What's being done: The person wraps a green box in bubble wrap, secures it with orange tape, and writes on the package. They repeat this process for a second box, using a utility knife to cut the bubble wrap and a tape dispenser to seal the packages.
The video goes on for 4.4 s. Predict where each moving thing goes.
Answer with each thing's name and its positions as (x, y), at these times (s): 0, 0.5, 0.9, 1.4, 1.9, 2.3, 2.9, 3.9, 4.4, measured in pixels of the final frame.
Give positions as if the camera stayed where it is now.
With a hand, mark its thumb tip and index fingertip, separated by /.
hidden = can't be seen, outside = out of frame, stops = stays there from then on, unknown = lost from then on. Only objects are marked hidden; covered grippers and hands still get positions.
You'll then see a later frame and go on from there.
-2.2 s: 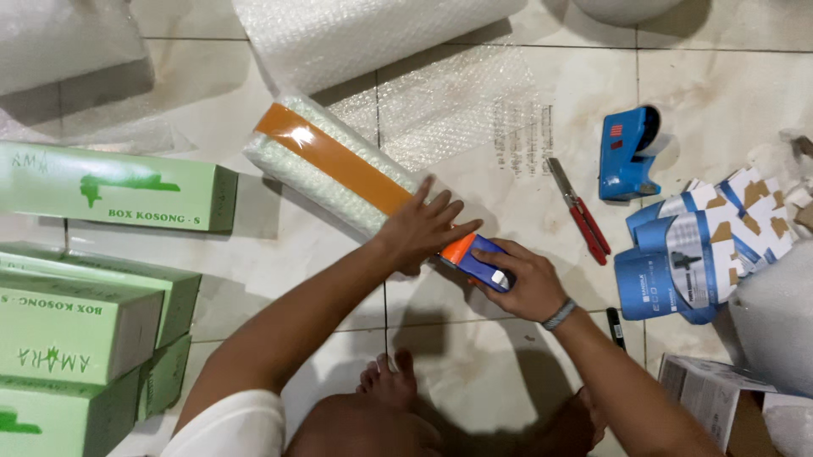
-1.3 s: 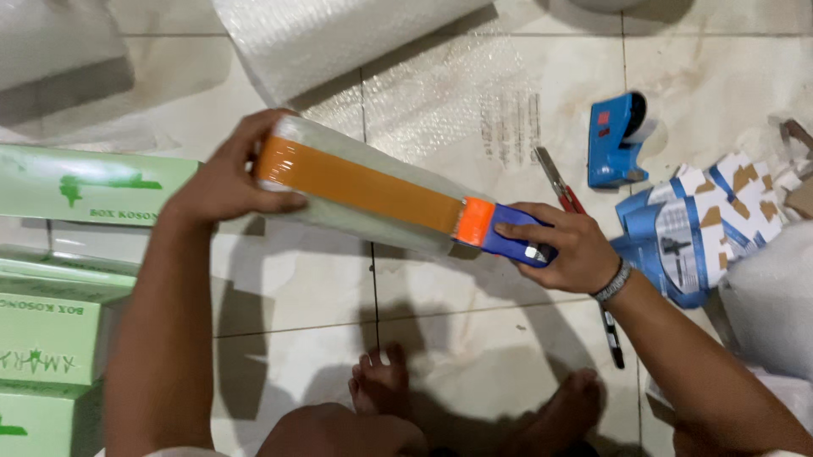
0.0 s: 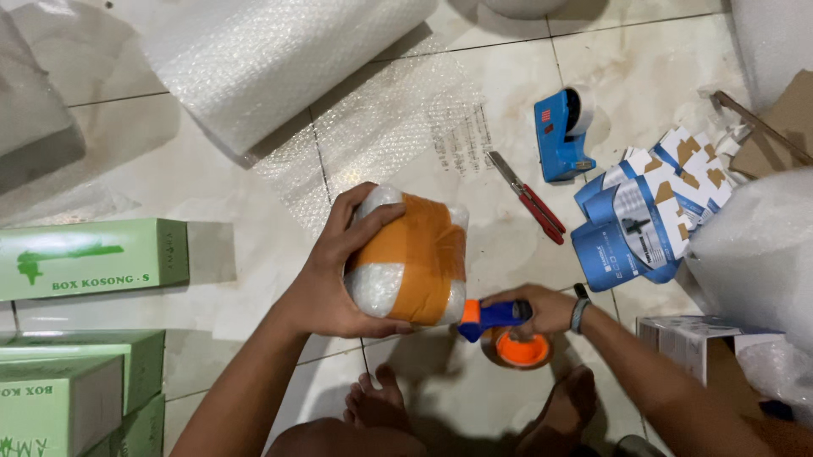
bubble-wrapped box with orange tape stripe: (406, 258) (389, 242) (391, 237) (389, 247) (389, 247) (389, 247) (394, 246) stops
black marker: (582, 293) (582, 293) (579, 242) (434, 275) (362, 276) (413, 265) (396, 286) (410, 272) (451, 254)
left hand: (410, 331)/(406, 212) (448, 288)/(445, 198) (398, 306)/(375, 228) (414, 314)/(401, 330) (406, 327)/(374, 335) (399, 307)/(383, 317) (333, 277)/(336, 273) (334, 279)/(336, 280) (343, 281)/(340, 278)
right hand: (513, 333)/(488, 300) (564, 236)/(566, 241) (577, 248)/(591, 237) (433, 254)/(429, 286) (397, 286)/(399, 251) (427, 250)/(419, 267) (386, 273)/(396, 273) (407, 256)/(410, 262) (440, 243)/(443, 248)

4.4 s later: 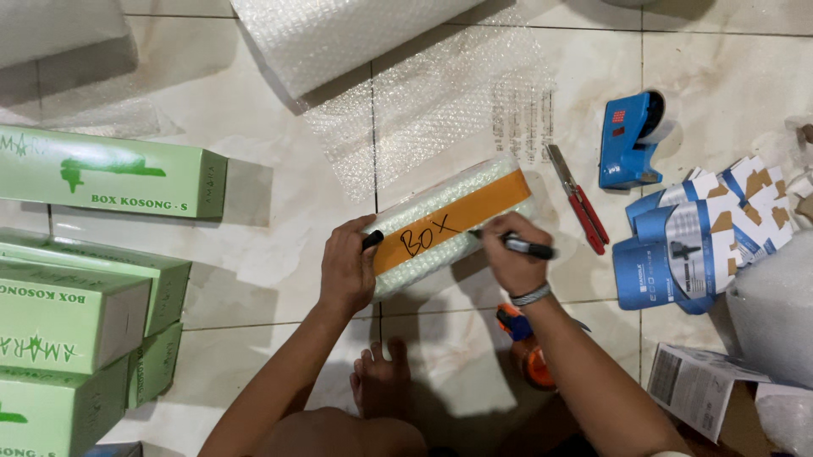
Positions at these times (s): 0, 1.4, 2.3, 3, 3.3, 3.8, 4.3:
bubble-wrapped box with orange tape stripe: (438, 226) (434, 243) hidden hidden hidden hidden hidden
black marker: (518, 245) hidden hidden hidden hidden hidden (569, 291)
green Amara box: (110, 174) (110, 174) (110, 174) (110, 174) (88, 169) (379, 238) (382, 261)
bubble wrap roll: (343, 36) (343, 36) (343, 36) outside outside stops
left hand: (378, 250)/(374, 245) (366, 279)/(365, 207) (341, 239)/(308, 201) (402, 327)/(394, 272) (379, 319)/(387, 290) (383, 323)/(382, 324) (375, 325)/(376, 320)
right hand: (485, 230)/(488, 236) (504, 298)/(495, 202) (430, 177)/(428, 147) (293, 157)/(291, 89) (182, 219)/(136, 167) (454, 281)/(422, 236) (441, 300)/(411, 252)

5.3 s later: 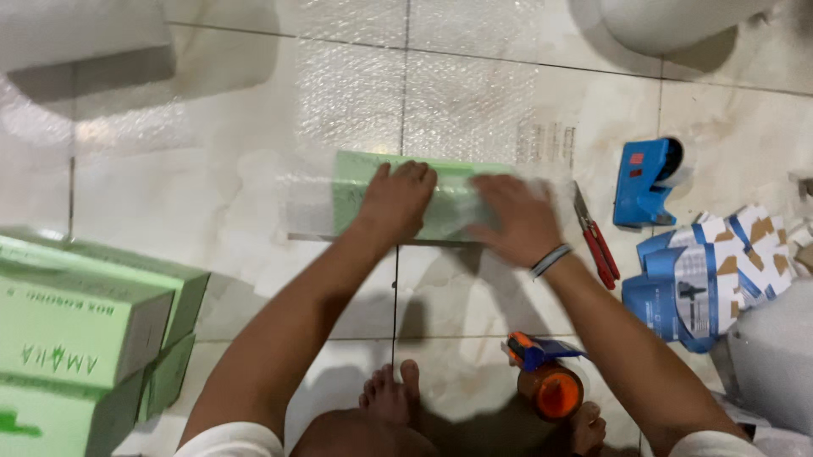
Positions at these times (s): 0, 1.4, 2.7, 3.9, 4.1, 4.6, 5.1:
green Amara box: (426, 199) (432, 228) (419, 222) (432, 222) (424, 195) (430, 288) (430, 206)
bubble wrap roll: outside outside (417, 25) hidden hidden (415, 104) (415, 104)
left hand: (411, 219)/(430, 179) (367, 208)/(358, 182) (417, 240)/(429, 195) (430, 227)/(432, 211) (419, 224)/(436, 167) (463, 336)/(453, 265) (434, 236)/(457, 170)
right hand: (475, 218)/(480, 172) (470, 236)/(449, 200) (445, 196)/(430, 110) (456, 214)/(437, 173) (448, 233)/(438, 161) (453, 328)/(442, 262) (541, 152)/(554, 127)

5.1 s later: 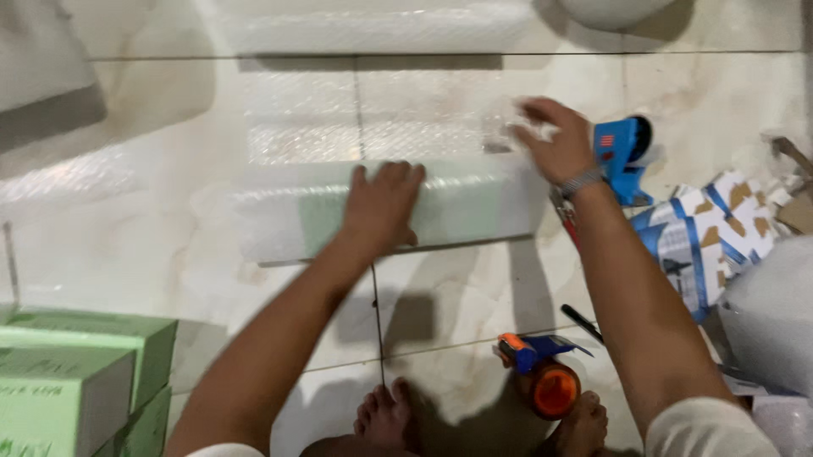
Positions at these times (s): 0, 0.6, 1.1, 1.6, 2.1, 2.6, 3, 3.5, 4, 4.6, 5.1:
green Amara box: (400, 209) (412, 290) (402, 298) (402, 298) (402, 298) (401, 297) (407, 326) (399, 328) (436, 242) (432, 247) (437, 241)
bubble wrap roll: (381, 23) (381, 23) (381, 23) (381, 23) (381, 23) (381, 23) (340, 72) (354, 52) stops
red utility knife: (565, 216) (560, 194) (314, 239) (359, 241) (530, 216) (596, 223) stops
left hand: (407, 242)/(423, 170) (413, 309)/(407, 229) (275, 269)/(266, 223) (279, 274)/(264, 217) (269, 271)/(257, 215) (339, 207)/(317, 177) (365, 115)/(379, 49) (393, 297)/(389, 277) (442, 295)/(441, 255) (436, 296)/(438, 254) (430, 293)/(425, 275)
right hand: (509, 141)/(519, 112) (549, 205)/(556, 191) (326, 253)/(306, 233) (335, 247)/(315, 246) (502, 217)/(485, 214) (497, 268)/(520, 194) (432, 361)/(403, 286) (424, 342)/(402, 284) (646, 172)/(649, 184) (634, 223)/(637, 222) (454, 266)/(494, 257)

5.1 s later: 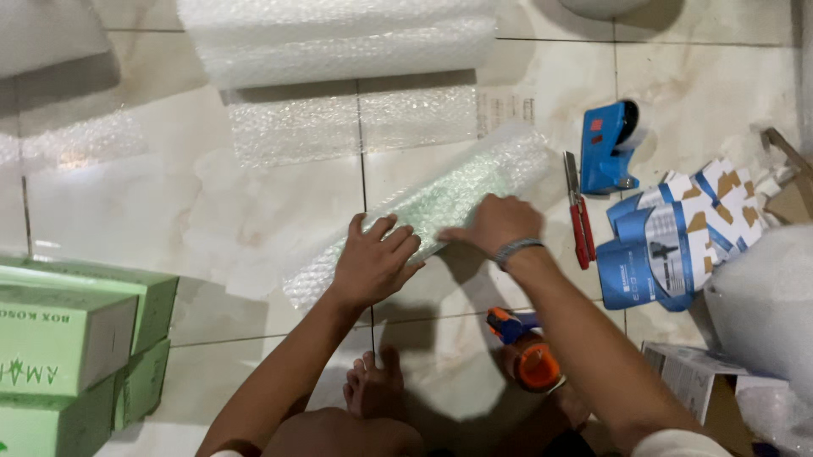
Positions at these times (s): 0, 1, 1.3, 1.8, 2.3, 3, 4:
green Amara box: (426, 216) (433, 191) (422, 183) (415, 193) (462, 211) (467, 211) (369, 199)
left hand: (417, 263)/(412, 244) (446, 254)/(429, 205) (428, 217)/(397, 174) (391, 178)/(406, 128) (511, 250)/(508, 219) (528, 254)/(518, 216) (335, 227)/(273, 181)
right hand: (439, 234)/(478, 228) (462, 271)/(464, 185) (451, 173)/(479, 83) (422, 248)/(420, 161) (661, 149)/(665, 150) (623, 205)/(632, 215) (431, 210)/(438, 168)

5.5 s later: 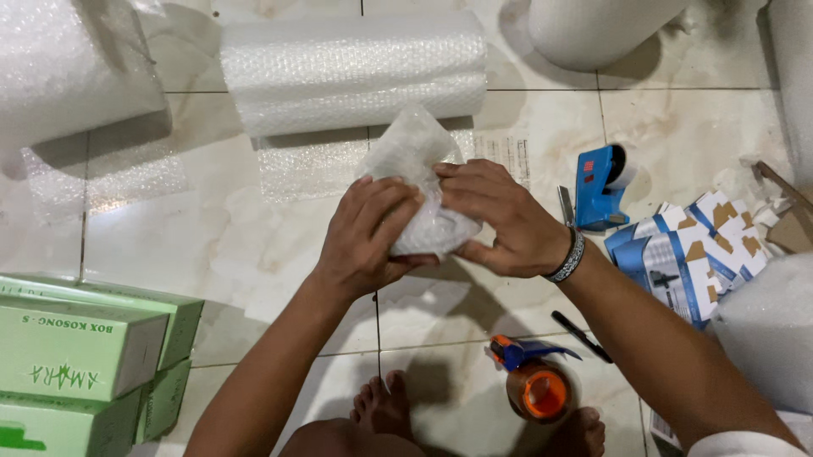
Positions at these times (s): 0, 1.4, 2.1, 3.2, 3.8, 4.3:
blue and orange tape gun: (533, 378) (533, 378) (533, 378) (530, 377) (507, 248) (400, 227)
green Amara box: (419, 197) (472, 210) (458, 210) (409, 214) (417, 249) (330, 208)
left hand: (443, 260)/(418, 200) (457, 253)/(466, 225) (473, 267)/(476, 242) (411, 255)/(400, 195) (431, 294)/(428, 217) (381, 246)/(339, 167)
right hand: (443, 242)/(431, 194) (645, 191)/(642, 192) (606, 251)/(605, 252) (546, 385)/(525, 343) (536, 290)/(517, 208) (404, 266)/(396, 200)

